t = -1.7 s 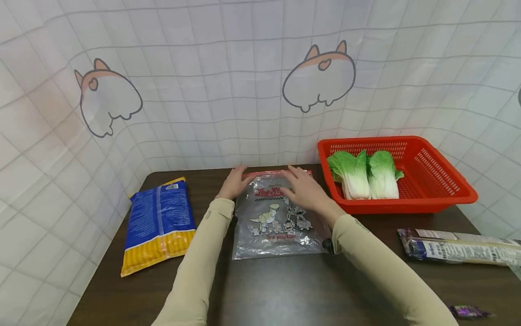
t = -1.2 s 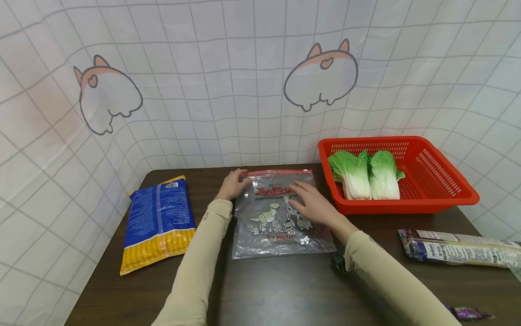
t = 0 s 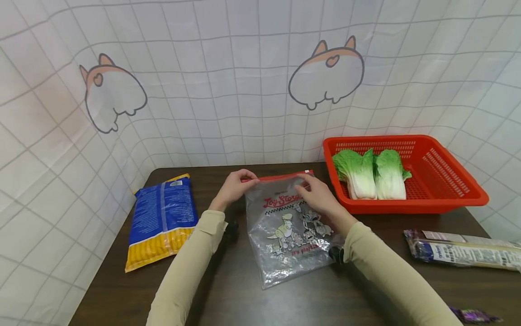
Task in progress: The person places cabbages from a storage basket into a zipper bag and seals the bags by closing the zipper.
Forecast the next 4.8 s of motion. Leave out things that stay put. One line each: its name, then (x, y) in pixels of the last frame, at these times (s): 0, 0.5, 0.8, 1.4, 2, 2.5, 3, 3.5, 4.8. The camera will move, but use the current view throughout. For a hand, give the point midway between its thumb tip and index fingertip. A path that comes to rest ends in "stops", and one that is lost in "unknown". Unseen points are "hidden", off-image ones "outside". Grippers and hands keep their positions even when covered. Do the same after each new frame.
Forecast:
clear printed zipper bag with red zip: (291, 226) (290, 231) (288, 232) (284, 233) (288, 224) (281, 216) (268, 184) (252, 201) (262, 191)
left hand: (258, 180) (261, 184) (260, 187) (260, 184) (256, 176) (259, 166) (266, 148) (271, 196) (260, 169)
right hand: (294, 180) (289, 177) (287, 176) (274, 182) (282, 173) (278, 175) (267, 152) (291, 184) (300, 178)

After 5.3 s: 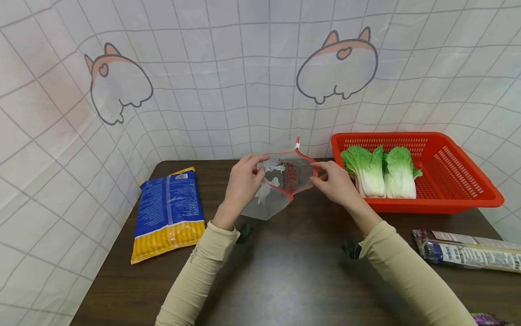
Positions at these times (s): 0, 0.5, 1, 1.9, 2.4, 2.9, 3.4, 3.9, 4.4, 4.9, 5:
left hand: (265, 163) (268, 172) (269, 174) stops
right hand: (307, 172) (305, 175) (311, 174) (364, 138) (369, 142) (366, 161) (367, 165) (364, 170) stops

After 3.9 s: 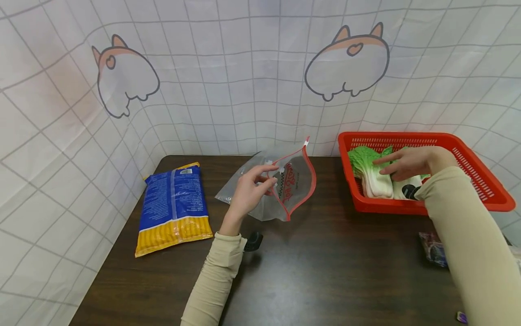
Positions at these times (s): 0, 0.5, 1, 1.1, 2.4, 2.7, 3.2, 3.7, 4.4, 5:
green and white napa cabbage: (373, 172) (374, 170) (378, 167) (378, 167) (381, 153) (381, 151) (379, 152) (378, 151) (376, 149) (369, 153)
right hand: (372, 170) (367, 170) (370, 169) (370, 170) (378, 148) (379, 146) (378, 151) (379, 149) (382, 151) (379, 161)

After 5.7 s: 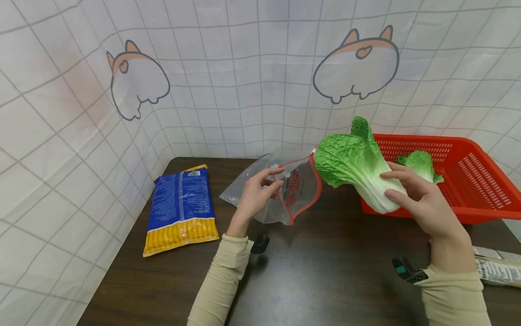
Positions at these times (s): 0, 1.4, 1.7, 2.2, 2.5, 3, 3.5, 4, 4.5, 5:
green and white napa cabbage: (361, 168) (346, 178) (338, 179) (329, 179) (325, 182) (321, 190) (323, 191) (317, 200) stops
right hand: (380, 186) (367, 196) (358, 195) (348, 194) (343, 195) (336, 201) (330, 203) (325, 215) (330, 213) (330, 211)

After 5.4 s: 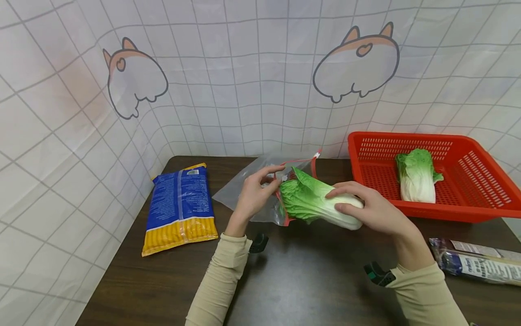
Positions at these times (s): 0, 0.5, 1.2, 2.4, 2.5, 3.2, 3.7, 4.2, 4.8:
green and white napa cabbage: (318, 200) (318, 201) (309, 197) (307, 191) (305, 190) (303, 189) (303, 181) (299, 182) (296, 179)
right hand: (329, 201) (323, 200) (316, 194) (317, 193) (317, 192) (317, 191) (316, 186) stops

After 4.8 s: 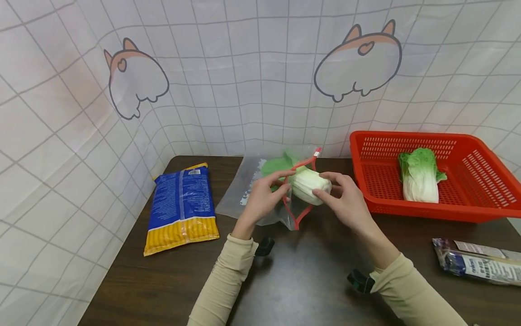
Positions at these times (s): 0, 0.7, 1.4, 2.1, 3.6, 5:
clear printed zipper bag with red zip: (269, 187) (271, 188) (272, 189) (275, 189) (304, 177) (304, 161)
green and white napa cabbage: (297, 178) (295, 179) (292, 189) (294, 192) (310, 176) (288, 169)
left hand: (291, 178) (290, 177) (288, 175) (287, 175) (275, 173) unknown
right hand: (314, 183) (309, 184) (303, 191) (315, 175) (319, 130) (342, 119)

